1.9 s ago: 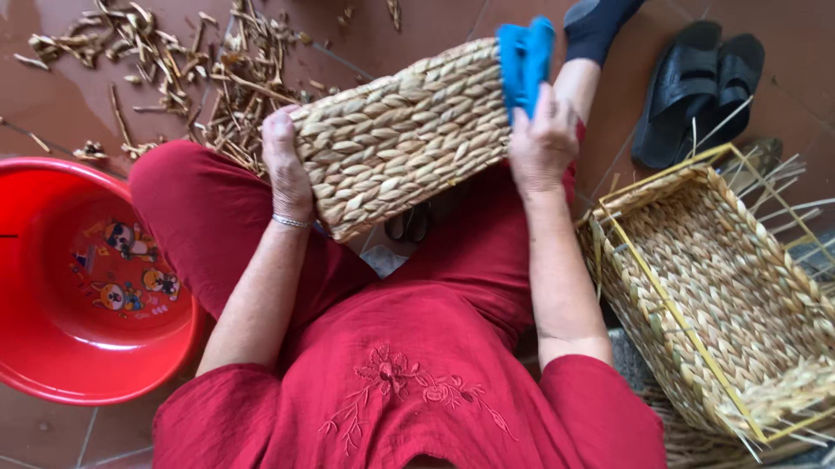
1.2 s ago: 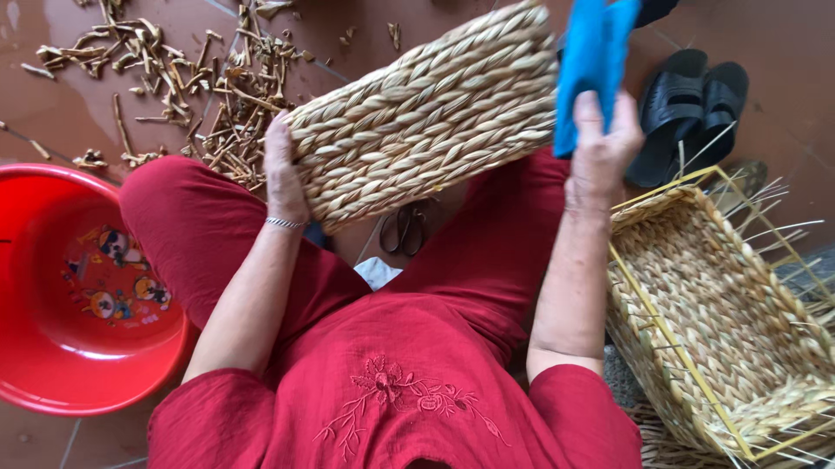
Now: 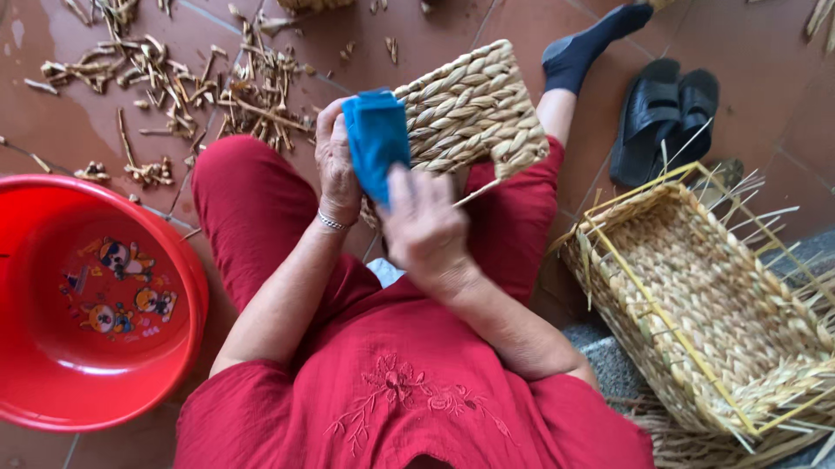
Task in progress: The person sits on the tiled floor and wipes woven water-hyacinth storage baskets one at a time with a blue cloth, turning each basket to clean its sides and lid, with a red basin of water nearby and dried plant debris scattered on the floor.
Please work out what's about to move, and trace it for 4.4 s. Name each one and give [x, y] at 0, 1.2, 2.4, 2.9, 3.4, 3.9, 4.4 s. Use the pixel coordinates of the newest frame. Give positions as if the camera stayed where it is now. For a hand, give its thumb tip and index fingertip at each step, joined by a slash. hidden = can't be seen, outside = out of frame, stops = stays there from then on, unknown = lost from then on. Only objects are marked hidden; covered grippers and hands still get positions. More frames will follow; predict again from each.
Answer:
rectangular woven basket with handle cutouts: [450, 124] [422, 148] [421, 133] [436, 131] [430, 138] [444, 120] [421, 131]
blue cloth: [377, 141] [474, 82] [503, 64] [497, 72] [515, 54] [377, 142] [499, 59]
left hand: [341, 120]/[352, 101] [327, 123]/[349, 108] [331, 109]/[348, 98] [363, 94]/[373, 84] [346, 111]/[359, 102] [324, 115]/[343, 107] [333, 108]/[346, 97]
right hand: [388, 196]/[406, 159] [466, 144]/[496, 108] [501, 120]/[526, 91] [490, 129]/[506, 122] [526, 102]/[545, 85] [412, 195]/[417, 154] [502, 106]/[529, 63]

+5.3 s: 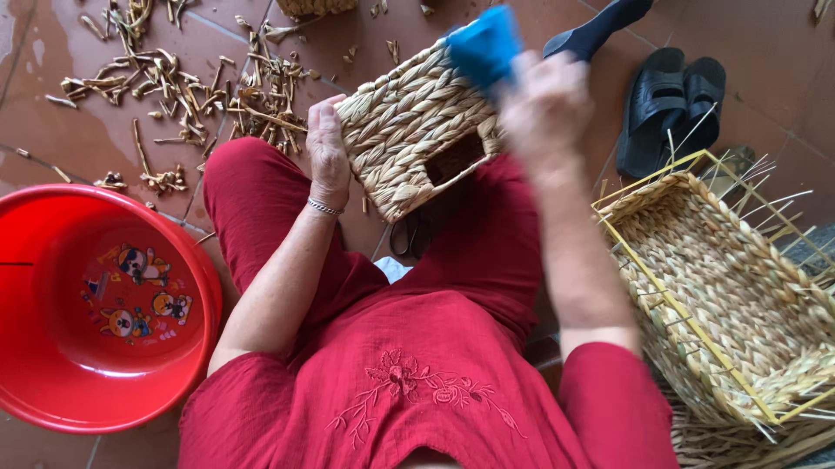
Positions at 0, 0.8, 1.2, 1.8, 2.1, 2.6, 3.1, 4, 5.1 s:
rectangular woven basket with handle cutouts: [415, 130] [390, 125] [383, 118] [373, 126] [372, 124] [426, 112] [437, 97] [419, 109] [434, 109]
blue cloth: [485, 50] [460, 94] [493, 93] [398, 72] [499, 86] [526, 62] [388, 88] [514, 46] [428, 69]
left hand: [327, 107]/[342, 98] [300, 141]/[299, 126] [278, 118]/[268, 98] [278, 141]/[263, 108] [277, 129]/[255, 94] [339, 132]/[317, 123] [336, 131]/[323, 122] [333, 128]/[317, 117] [329, 131]/[318, 119]
right hand: [514, 88]/[522, 76] [467, 134]/[480, 107] [495, 114]/[514, 100] [431, 119]/[434, 79] [501, 90]/[503, 101] [525, 70]/[551, 61] [431, 117]/[427, 105] [518, 65]/[526, 55] [445, 108]/[450, 94]

